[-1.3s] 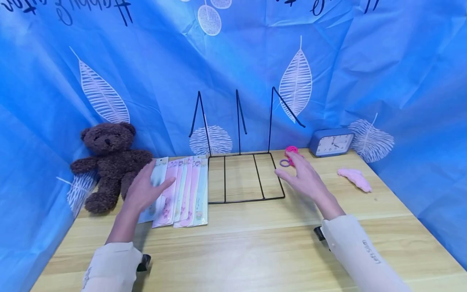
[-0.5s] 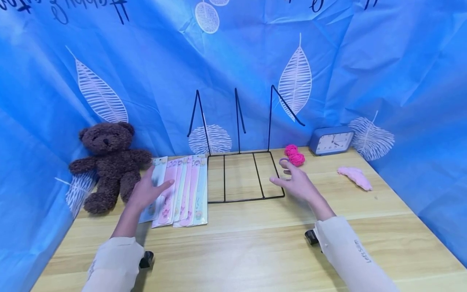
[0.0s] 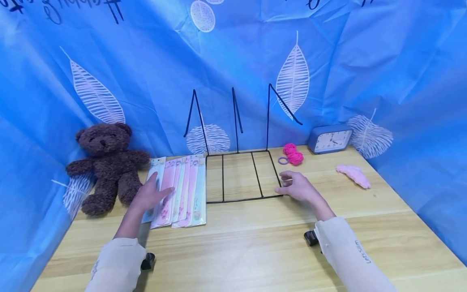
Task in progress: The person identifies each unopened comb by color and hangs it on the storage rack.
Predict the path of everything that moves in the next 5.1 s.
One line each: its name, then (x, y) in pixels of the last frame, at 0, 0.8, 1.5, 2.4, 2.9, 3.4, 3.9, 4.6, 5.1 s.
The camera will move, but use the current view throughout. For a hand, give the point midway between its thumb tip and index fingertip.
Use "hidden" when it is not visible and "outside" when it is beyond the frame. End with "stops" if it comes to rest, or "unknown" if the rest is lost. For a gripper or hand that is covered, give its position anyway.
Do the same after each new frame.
packaged light green comb: (153, 188) (161, 187) (163, 186) (161, 177) (166, 169) (170, 168) (172, 164) (192, 163) (203, 158)
left hand: (161, 180) (164, 186) (162, 185) (153, 173) (158, 169) (163, 166) (165, 163) (185, 164) (195, 161)

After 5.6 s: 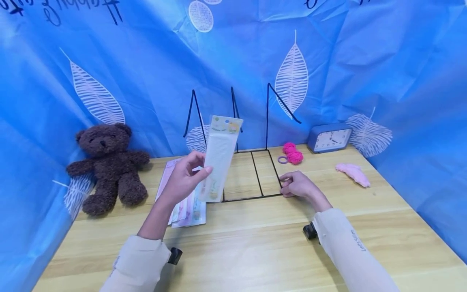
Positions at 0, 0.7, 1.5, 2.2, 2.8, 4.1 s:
packaged light green comb: (219, 159) (229, 168) (228, 167) (233, 155) (233, 145) (232, 133)
left hand: (210, 165) (220, 173) (221, 170) (225, 159) (226, 147) (225, 133)

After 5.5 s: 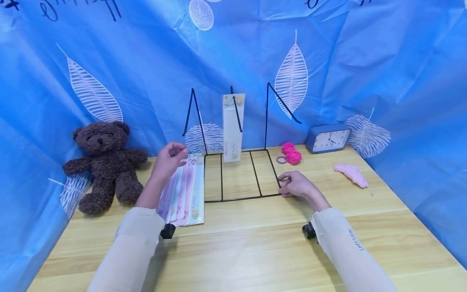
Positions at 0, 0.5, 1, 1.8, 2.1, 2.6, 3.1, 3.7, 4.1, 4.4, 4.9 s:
packaged pink comb: (164, 195) (164, 195) (164, 195) (164, 195) (164, 195) (169, 190) (170, 192) (169, 189) (166, 179) (165, 167) (166, 162)
left hand: (184, 149) (169, 158) (163, 169) (163, 178) (164, 176) (164, 175) (170, 179) (165, 172) (160, 160) (159, 154) (159, 151)

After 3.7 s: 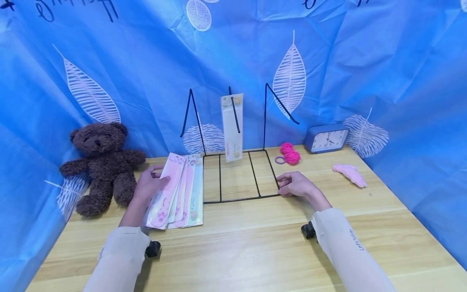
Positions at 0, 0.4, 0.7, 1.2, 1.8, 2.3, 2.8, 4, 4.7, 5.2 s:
packaged pink comb: (166, 191) (163, 181) (162, 170) (166, 162) (171, 169) (181, 174) (184, 176) (187, 148) (192, 137) (193, 133)
left hand: (163, 173) (158, 161) (157, 155) (157, 152) (159, 163) (170, 170) (174, 171) (180, 142) (183, 128) (185, 125)

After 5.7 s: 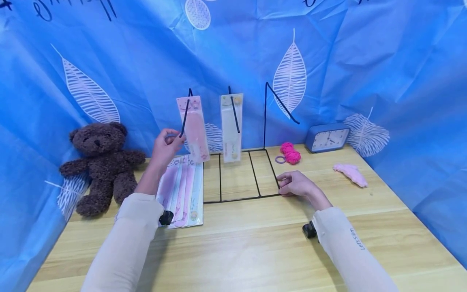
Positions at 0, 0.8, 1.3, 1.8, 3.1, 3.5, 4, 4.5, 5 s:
packaged pink comb: (163, 191) (163, 191) (163, 191) (165, 193) (161, 175) (160, 165) (166, 164) (175, 171) (182, 173)
left hand: (179, 134) (164, 163) (164, 176) (164, 177) (154, 156) (152, 149) (158, 155) (169, 161) (176, 165)

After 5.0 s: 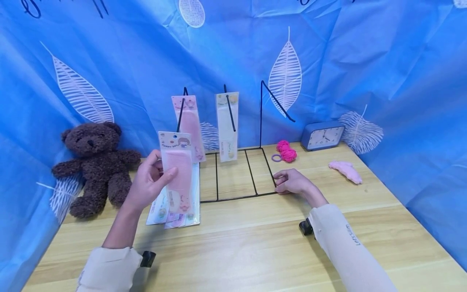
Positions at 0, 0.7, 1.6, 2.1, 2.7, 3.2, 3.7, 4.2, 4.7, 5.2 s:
packaged pink comb: (177, 173) (180, 165) (186, 149) (188, 142) (188, 138) stops
left hand: (172, 165) (175, 156) (177, 141) (179, 132) (179, 128) (177, 132) (169, 150) (168, 169) (165, 176) (164, 179)

